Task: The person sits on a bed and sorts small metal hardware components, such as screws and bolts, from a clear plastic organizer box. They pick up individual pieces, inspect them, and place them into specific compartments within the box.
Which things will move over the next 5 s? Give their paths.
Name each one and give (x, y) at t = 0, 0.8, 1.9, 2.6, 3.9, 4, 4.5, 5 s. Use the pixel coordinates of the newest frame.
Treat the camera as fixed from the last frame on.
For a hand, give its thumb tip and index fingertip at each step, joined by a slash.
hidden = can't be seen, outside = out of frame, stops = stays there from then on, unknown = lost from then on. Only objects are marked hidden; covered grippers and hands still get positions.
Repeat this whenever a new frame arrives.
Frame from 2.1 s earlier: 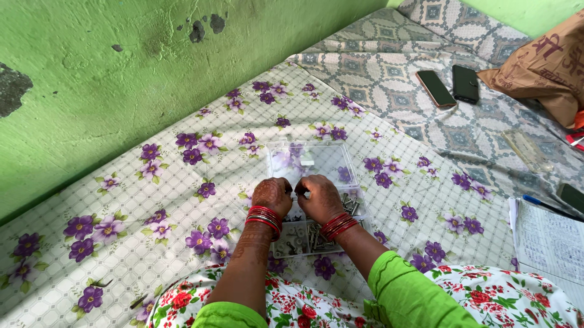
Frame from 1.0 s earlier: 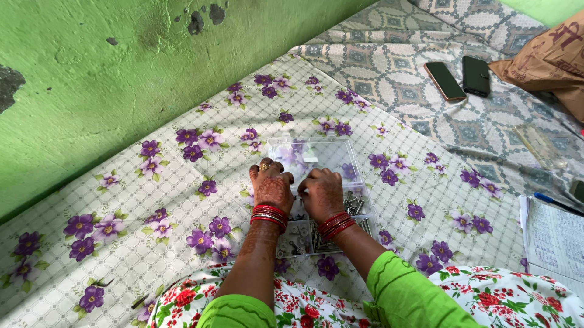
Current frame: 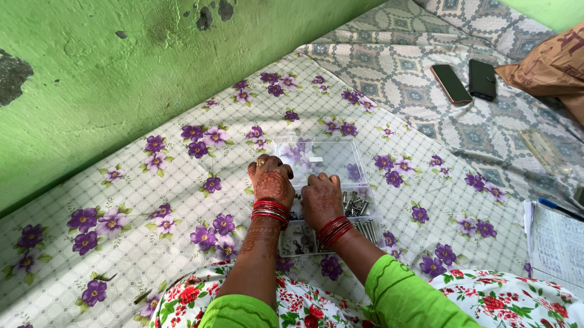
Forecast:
left hand: (285, 182)/(289, 178) (286, 181)/(290, 178) (297, 200)/(294, 178) (283, 186)/(291, 172) (291, 200)/(302, 199) (289, 200)/(298, 198) (286, 188)/(290, 186) (286, 189)/(289, 186)
right hand: (305, 200)/(306, 199) (309, 193)/(307, 193) (305, 197)/(306, 179) (300, 199)/(303, 177) (354, 233)/(351, 226) (336, 232)/(333, 226) (301, 207)/(304, 206) (306, 213)/(301, 211)

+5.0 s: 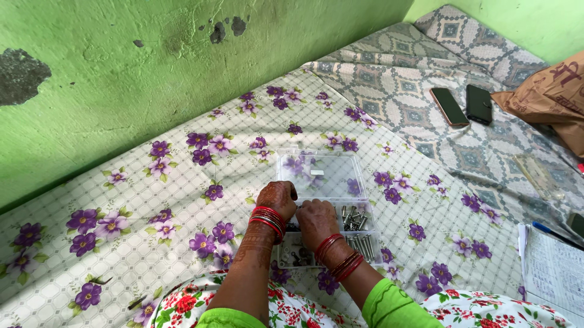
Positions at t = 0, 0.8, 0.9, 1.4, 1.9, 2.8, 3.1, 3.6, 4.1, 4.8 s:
left hand: (289, 200)/(292, 197) (291, 194)/(289, 192) (290, 195)/(289, 190) (287, 189)/(287, 184) (287, 191)/(288, 183) (280, 193)/(287, 187) (282, 193)/(287, 188) (282, 194)/(288, 190) (283, 195)/(289, 191) (287, 200)/(288, 194)
right hand: (308, 225)/(303, 223) (301, 200)/(295, 194) (299, 200)/(296, 192) (295, 202)/(295, 196) (292, 206)/(293, 202) (300, 201)/(299, 198) (310, 218)/(308, 221) (308, 224)/(306, 224) (305, 220)/(304, 220) (314, 204)/(312, 197)

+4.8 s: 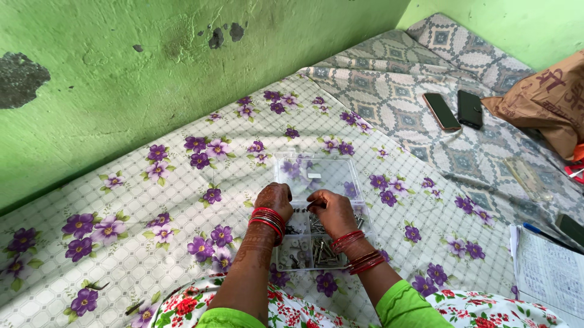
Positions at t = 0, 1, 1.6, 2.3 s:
right hand: (312, 208)/(310, 201) (305, 210)/(304, 208) (313, 207)/(311, 203) (307, 218)/(303, 219)

